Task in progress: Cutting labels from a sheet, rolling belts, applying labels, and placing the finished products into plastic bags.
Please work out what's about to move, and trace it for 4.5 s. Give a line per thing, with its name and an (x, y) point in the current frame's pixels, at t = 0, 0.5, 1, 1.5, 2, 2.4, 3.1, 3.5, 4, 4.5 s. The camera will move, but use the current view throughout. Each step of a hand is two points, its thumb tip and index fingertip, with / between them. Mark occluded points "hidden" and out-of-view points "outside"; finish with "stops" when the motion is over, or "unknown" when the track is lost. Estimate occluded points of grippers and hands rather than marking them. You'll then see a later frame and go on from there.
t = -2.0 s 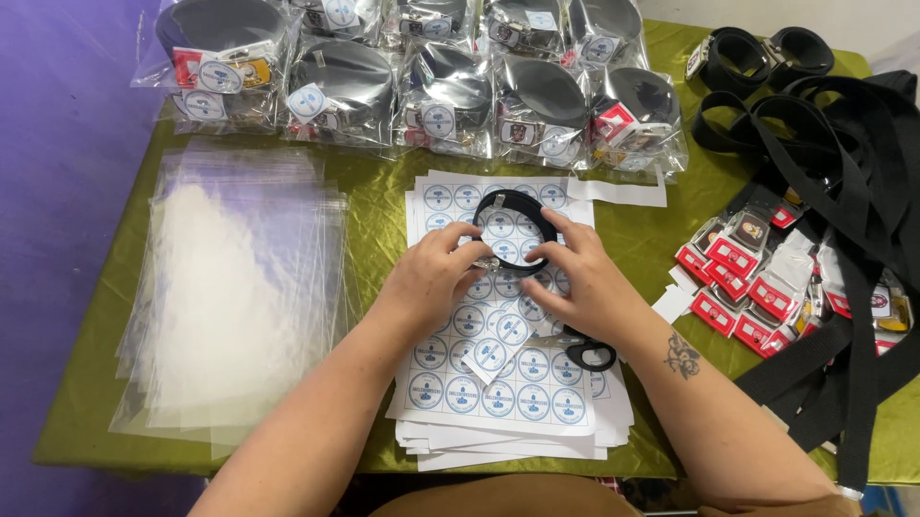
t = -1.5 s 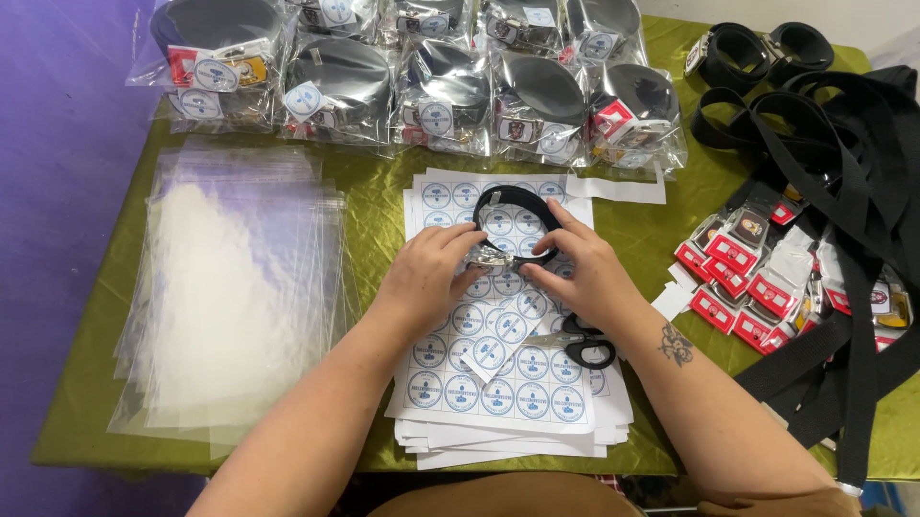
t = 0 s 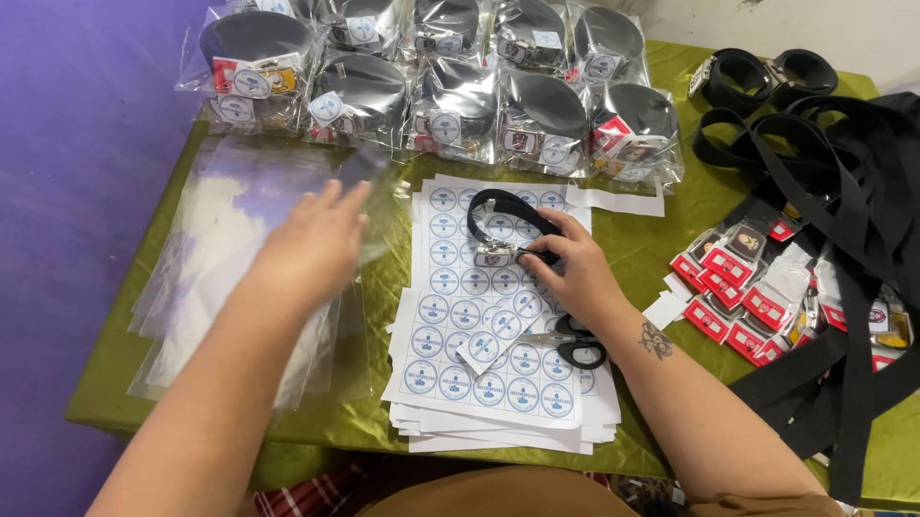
rolled black belt with metal buckle: (513, 228) (521, 225) (515, 236) (516, 239) (517, 241) (518, 239) (514, 240) (528, 218) (492, 261) (505, 246)
clear plastic bag: (319, 237) (431, 236) (432, 235) (447, 124) (420, 208) (409, 196) (409, 201) (408, 194) (421, 201) (411, 184)
left hand: (353, 225)/(365, 194) (533, 295)/(489, 211) (503, 260)/(512, 254) (437, 192)/(459, 181) (487, 268)/(487, 267) (467, 255)/(464, 254) (457, 250)/(465, 223) (454, 259)/(463, 211) (462, 265)/(468, 208) (446, 247)/(462, 188)
right hand: (526, 258)/(529, 251) (532, 254)/(539, 248) (519, 266)/(529, 261) (518, 263)/(528, 257) (520, 267)/(531, 265) (520, 267)/(533, 266) (518, 263)/(526, 258) (536, 243)/(542, 238) (515, 275)/(510, 265) (519, 263)/(520, 255)

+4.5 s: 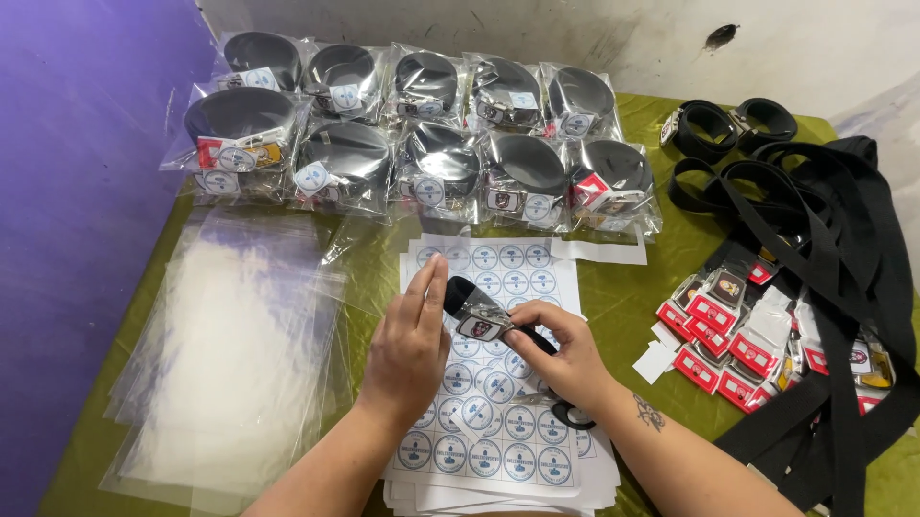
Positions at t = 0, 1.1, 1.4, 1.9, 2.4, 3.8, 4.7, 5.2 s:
rolled black belt with metal buckle: (492, 316) (482, 308) (487, 294) (485, 299) (495, 303) (461, 302) (460, 291) (466, 294)
clear plastic bag: (395, 264) (456, 289) (462, 289) (439, 285) (430, 290) (443, 291) (492, 323) (501, 330)
left hand: (434, 321)/(447, 264) (509, 367)/(540, 334) (523, 376)/(553, 353) (521, 369)/(518, 316) (463, 378)/(349, 369) (426, 298)/(416, 282) (396, 292)/(437, 263) (431, 302)/(453, 272)
right hand: (506, 334)/(507, 325) (507, 338)/(500, 327) (511, 333)/(516, 326) (511, 334)/(505, 326) (520, 327)/(519, 324) (477, 361)/(490, 304) (486, 357)/(480, 334) (476, 361)/(480, 349)

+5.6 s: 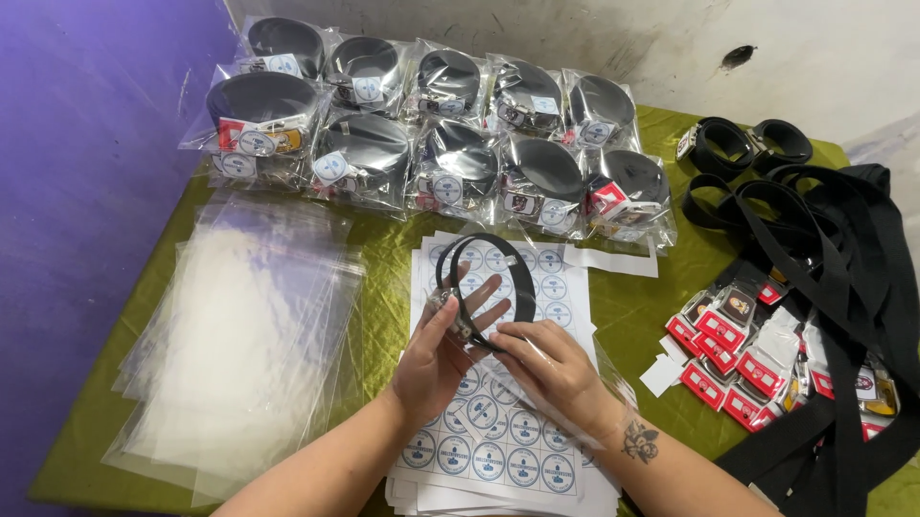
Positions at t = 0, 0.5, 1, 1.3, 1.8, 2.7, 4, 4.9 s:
rolled black belt with metal buckle: (484, 290) (483, 292) (493, 300) (490, 292) (492, 296) (493, 285) (465, 259) (493, 273)
clear plastic bag: (517, 333) (519, 333) (521, 335) (518, 334) (519, 335) (521, 331) (507, 266) (542, 279)
strip of round blue labels: (489, 404) (489, 404) (489, 404) (489, 404) (489, 404) (489, 404) (489, 404) (505, 372)
left hand: (453, 300)/(467, 265) (460, 305)/(469, 269) (459, 302)/(481, 284) (460, 303)/(472, 300) (466, 308)/(481, 288) (483, 322)/(487, 282) (396, 284)/(398, 260) (501, 375)/(501, 366)
right hand: (499, 355)/(494, 335) (490, 362)/(492, 340) (487, 373)/(508, 354) (493, 363)/(498, 350) (491, 368)/(497, 351) (506, 353)/(486, 330) (609, 255)/(587, 233) (594, 422)/(587, 397)

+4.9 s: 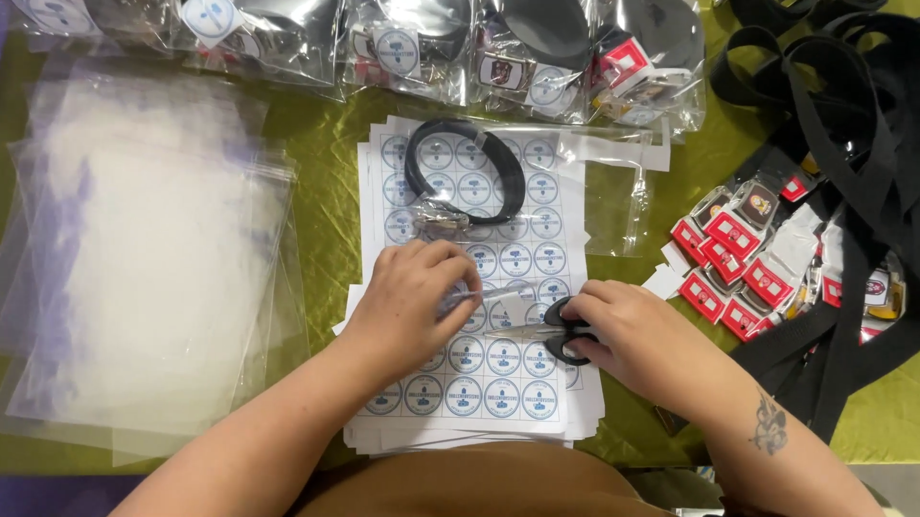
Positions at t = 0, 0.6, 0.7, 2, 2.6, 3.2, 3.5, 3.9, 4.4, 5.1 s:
black-handled scissors: (555, 332) (546, 321) (553, 313) (535, 319) stops
strip of round blue labels: (479, 300) (482, 237) (476, 248) (483, 275) (486, 280) (488, 282) (485, 281) (484, 280) (481, 282) (487, 288)
left hand: (474, 303)/(473, 292) (461, 250)/(467, 242) (464, 249)/(453, 258) (477, 261)/(459, 279) (483, 267)/(465, 282) (485, 268)/(467, 283) (482, 266)/(464, 281) (480, 264)/(462, 279) (478, 262)/(460, 277) (486, 268)/(471, 281)
right hand: (578, 346)/(573, 320) (547, 357)/(541, 346) (566, 343)/(543, 340) (544, 337)/(531, 343) (541, 340)/(535, 347) (539, 338)/(533, 346) (536, 338)/(536, 344) (533, 337)/(548, 342) (529, 345)/(554, 341) (531, 343)/(554, 337)

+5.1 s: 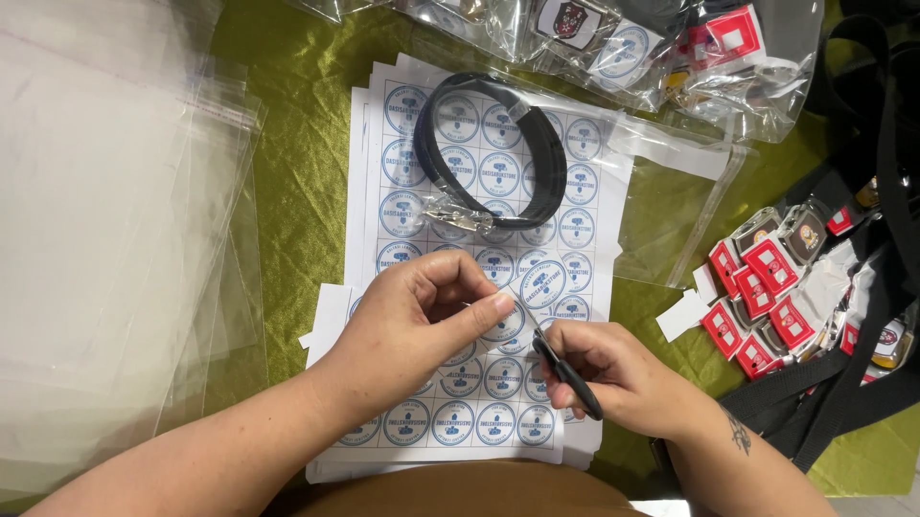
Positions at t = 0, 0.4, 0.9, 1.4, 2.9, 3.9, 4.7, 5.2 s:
rolled black belt with metal buckle: (490, 152) (490, 152) (490, 152) (490, 152) (491, 160) (501, 179) (506, 185) (507, 185)
clear plastic bag: (572, 180) (572, 180) (572, 180) (572, 180) (568, 185) (567, 214) (567, 236) (564, 238)
black-handled scissors: (553, 359) (553, 357) (553, 358) (552, 361) (526, 348) stops
strip of round blue labels: (502, 316) (501, 317) (496, 321) (475, 359) (445, 335) stops
single round blue label: (542, 283) (542, 283) (542, 283) (539, 299) (683, 202) (522, 212) (487, 241) (494, 248)
left hand: (511, 303)/(490, 316) (511, 305)/(487, 318) (512, 312)/(487, 287) (505, 326)/(545, 292) (417, 235)/(409, 134) (439, 244)/(452, 191) (461, 277)/(460, 220) (458, 272)/(459, 217)
right hand: (548, 394)/(570, 380) (545, 390)/(573, 377) (545, 392)/(567, 379) (542, 391)/(574, 376) (710, 209)/(687, 206) (556, 223)/(528, 213) (527, 259)/(503, 251) (511, 261)/(505, 234)

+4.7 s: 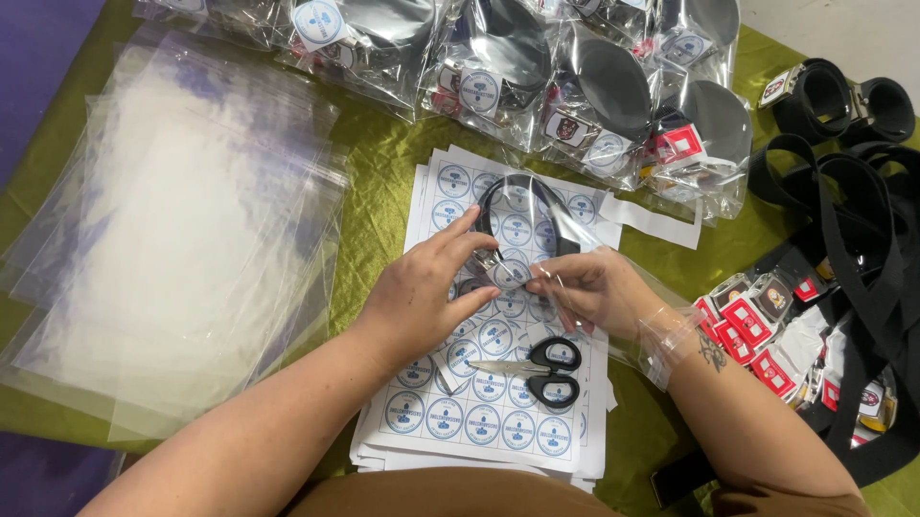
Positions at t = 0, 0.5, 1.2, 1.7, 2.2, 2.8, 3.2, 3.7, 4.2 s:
rolled black belt with metal buckle: (526, 231) (526, 232) (525, 240) (525, 243) (524, 242) (517, 245) (510, 294) (511, 292) (505, 284)
clear plastic bag: (572, 277) (570, 279) (570, 285) (570, 287) (571, 281) (575, 259) (557, 277) (544, 264) (522, 220)
single round blue label: (510, 276) (515, 282) (509, 292) (506, 295) (505, 297) hidden hidden hidden hidden
left hand: (491, 294)/(493, 252) (489, 290)/(492, 250) (493, 303)/(498, 250) (478, 301)/(502, 243) (475, 299)/(502, 241) (500, 315)/(488, 263) (515, 343)/(515, 324) (485, 254)/(471, 213) (464, 224)/(469, 219)
right hand: (541, 290)/(523, 283) (528, 292)/(524, 272) (537, 298)/(526, 278) (531, 306)/(522, 291) (519, 296)/(531, 302) (715, 274)/(706, 258) (650, 328)/(638, 319) (604, 290)/(597, 293) (623, 237)/(613, 245)

